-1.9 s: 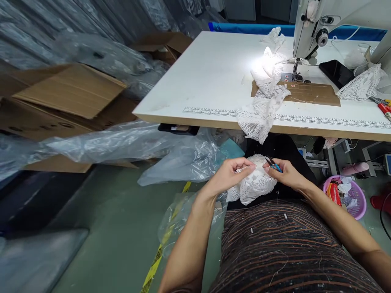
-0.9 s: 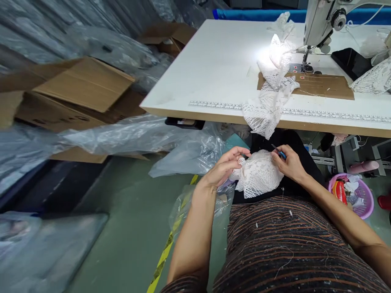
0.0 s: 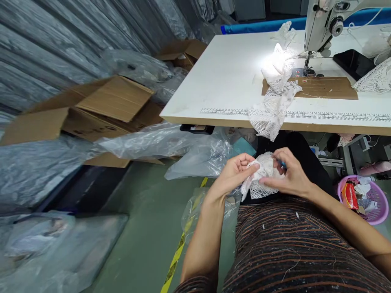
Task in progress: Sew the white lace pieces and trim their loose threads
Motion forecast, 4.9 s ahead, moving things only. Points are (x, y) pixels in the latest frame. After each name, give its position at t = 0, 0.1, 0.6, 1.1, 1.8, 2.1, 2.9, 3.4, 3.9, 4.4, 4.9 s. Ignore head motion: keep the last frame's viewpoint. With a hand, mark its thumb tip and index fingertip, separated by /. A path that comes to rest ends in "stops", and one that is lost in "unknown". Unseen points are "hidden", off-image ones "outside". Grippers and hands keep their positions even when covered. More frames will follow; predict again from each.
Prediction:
blue-handled thread snips: (282, 164) (267, 172) (292, 151) (296, 149) (295, 145) (299, 148) (304, 150) (310, 150) (287, 157) stops
white lace piece: (259, 177) (263, 176) (276, 175) (279, 172) (280, 169) (282, 169) (280, 171) (270, 175) (270, 178) stops
left hand: (264, 167)/(257, 166) (266, 159)/(260, 159) (263, 153)/(268, 154) (277, 172)/(270, 155) (276, 171)/(269, 154) (283, 176)/(279, 158) (278, 178)/(276, 158) (269, 163)/(264, 162) (270, 166)/(264, 166) (275, 169)/(271, 157) (275, 166)/(273, 153)
right hand: (258, 177)/(271, 168) (255, 183)/(264, 173) (283, 159)/(278, 159) (288, 154)/(283, 154) (287, 152)/(283, 152) (291, 153)/(285, 154) (295, 151)/(301, 160) (307, 159)/(299, 159) (280, 168)/(276, 164) (275, 164)/(282, 168) (276, 162)/(282, 166)

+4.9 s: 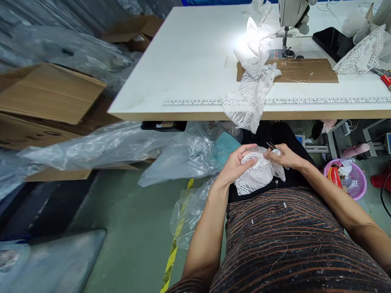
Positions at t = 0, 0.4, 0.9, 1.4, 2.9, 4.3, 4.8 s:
blue-handled thread snips: (272, 147) (277, 142) (254, 147) (267, 158) (273, 161) (278, 154) (281, 135)
white lace piece: (255, 173) (254, 172) (250, 174) (248, 175) (254, 175) (248, 170) (254, 169)
left hand: (259, 160)/(258, 146) (257, 158)/(256, 147) (246, 146)/(257, 155) (255, 159)/(256, 155) (257, 180)/(263, 159) (244, 160)/(246, 154) (260, 128)/(253, 135)
right hand: (260, 156)/(267, 159) (266, 148)/(269, 153) (245, 149)/(246, 159) (254, 163)/(257, 165) (260, 175)/(273, 175) (267, 159)/(272, 158) (268, 134)/(266, 137)

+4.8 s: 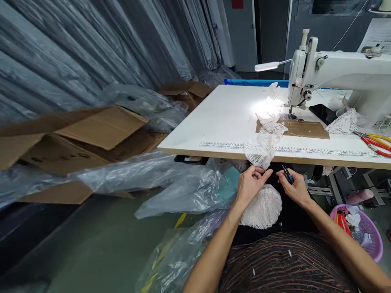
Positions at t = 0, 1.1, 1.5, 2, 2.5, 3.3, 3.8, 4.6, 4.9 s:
blue-handled thread snips: (288, 176) (278, 201) (284, 201) (270, 190) (276, 190) (287, 189) (289, 203) (271, 193) (281, 199)
chain of sewn white lace pieces: (269, 122) (278, 138) (273, 141) (271, 138) (270, 131) (275, 134) (275, 135) (275, 130) (275, 130)
white lace piece: (260, 153) (266, 207) (268, 207) (264, 207) (262, 205) hidden hidden hidden hidden
white lace piece: hidden (271, 168) (269, 169) (270, 167) (271, 162) (270, 185) (266, 210) stops
left hand: (271, 169)/(263, 174) (273, 221)/(266, 229) (274, 199)/(274, 196) (269, 196)/(268, 195) (268, 194)/(267, 198) (276, 202)/(278, 205) (277, 196)/(272, 199) stops
right hand: (277, 174)/(275, 177) (269, 206)/(274, 214) (274, 206)/(272, 211) (266, 185)/(273, 200) (266, 189)/(272, 200) (277, 188)/(278, 192) (274, 201)/(276, 201) (271, 190)/(272, 202) (266, 204)/(271, 205)

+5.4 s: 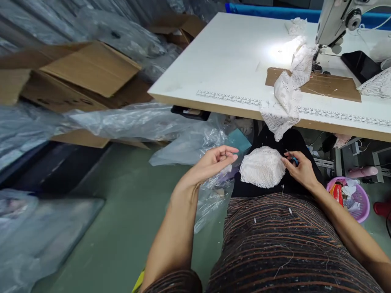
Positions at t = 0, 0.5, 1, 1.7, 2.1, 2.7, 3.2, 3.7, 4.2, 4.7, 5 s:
blue-handled thread snips: (293, 159) (273, 187) (290, 154) (302, 144) (292, 140) (284, 180) (290, 176) (290, 167) (291, 158) (292, 151) (297, 137)
chain of sewn white lace pieces: (290, 85) (290, 85) (290, 85) (290, 85) (292, 82) (295, 95) (295, 97) (294, 96) (296, 87) stops
white lace piece: (263, 167) (248, 196) (266, 166) (269, 167) (269, 167) hidden hidden hidden hidden hidden hidden
white lace piece: (279, 120) (279, 120) (279, 120) (279, 120) (279, 117) (267, 190) (270, 183) (267, 175) (267, 172) stops
white lace piece: hidden hidden hidden hidden hidden (276, 133) (275, 135) (274, 134) (276, 122) stops
left hand: (240, 159)/(239, 152) (251, 196)/(254, 176) (261, 156)/(257, 149) (272, 135)/(265, 129) (278, 136)/(270, 134) (270, 193)/(264, 189) (280, 168)/(270, 168) (276, 164)/(274, 163) (276, 161)/(273, 163) (276, 159)/(272, 163) (276, 158)/(271, 163)
right hand: (279, 158)/(283, 158) (257, 205)/(269, 202) (278, 153)/(282, 159) (293, 137)/(291, 134) (279, 134)/(281, 137) (269, 181)/(267, 185) (278, 178)/(272, 180) (274, 156)/(277, 170) (275, 155)/(276, 168) (281, 147)/(282, 144) (285, 131)/(285, 132)

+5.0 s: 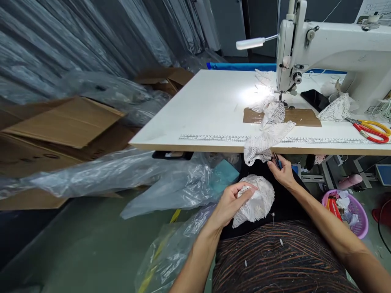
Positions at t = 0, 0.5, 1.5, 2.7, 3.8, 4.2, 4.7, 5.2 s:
blue-handled thread snips: (278, 162) (269, 162) (276, 211) hidden (271, 187) (273, 188) (274, 195) (272, 200)
white lace piece: (257, 151) (254, 150) (256, 210) (255, 201) (262, 215) (258, 213) stops
left hand: (259, 189)/(257, 193) (259, 190)/(257, 193) (264, 188)/(269, 195) (263, 189)/(259, 194) (267, 193)/(264, 183) (260, 202)/(266, 198) (257, 199)/(252, 206) (260, 212)/(259, 192)
right hand: (266, 159)/(267, 159) (262, 162)/(259, 159) (268, 215)/(271, 216) (260, 186)/(267, 194) (263, 193)/(264, 187) (263, 194)/(268, 189) (263, 199)/(266, 203) (263, 206)/(267, 209)

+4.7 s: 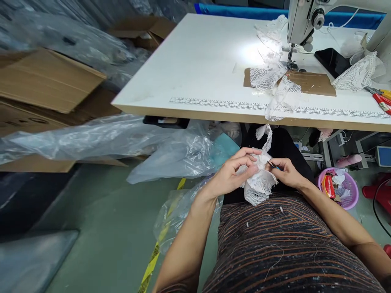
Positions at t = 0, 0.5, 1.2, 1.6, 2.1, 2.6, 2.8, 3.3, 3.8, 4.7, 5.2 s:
blue-handled thread snips: (276, 167) (274, 171) (270, 175) (276, 169) (274, 170) (273, 169) (274, 163) (275, 170) (274, 171) (268, 155) (272, 155)
white lace piece: (260, 182) (260, 180) (256, 180) (254, 174) (254, 172) (255, 172) (255, 172) (254, 172) (255, 172) (253, 170) (252, 169)
left hand: (259, 169)/(253, 176) (261, 181)/(261, 163) (259, 177)/(249, 183) (256, 175)/(254, 175) (256, 175)/(253, 179) (254, 171)/(252, 173) (254, 170)/(250, 170) (254, 169)/(244, 161) (254, 169)/(248, 154) (243, 168)/(241, 163) (243, 170)/(248, 171)
right hand: (265, 170)/(267, 175) (264, 176)/(268, 180) (265, 180)/(265, 184) (263, 172)/(259, 175) (261, 173)/(261, 174) (261, 173)/(264, 174) (259, 169)/(264, 171) (263, 173)/(265, 172) (264, 172)/(266, 173) (258, 158)/(263, 160) (261, 157)/(265, 160)

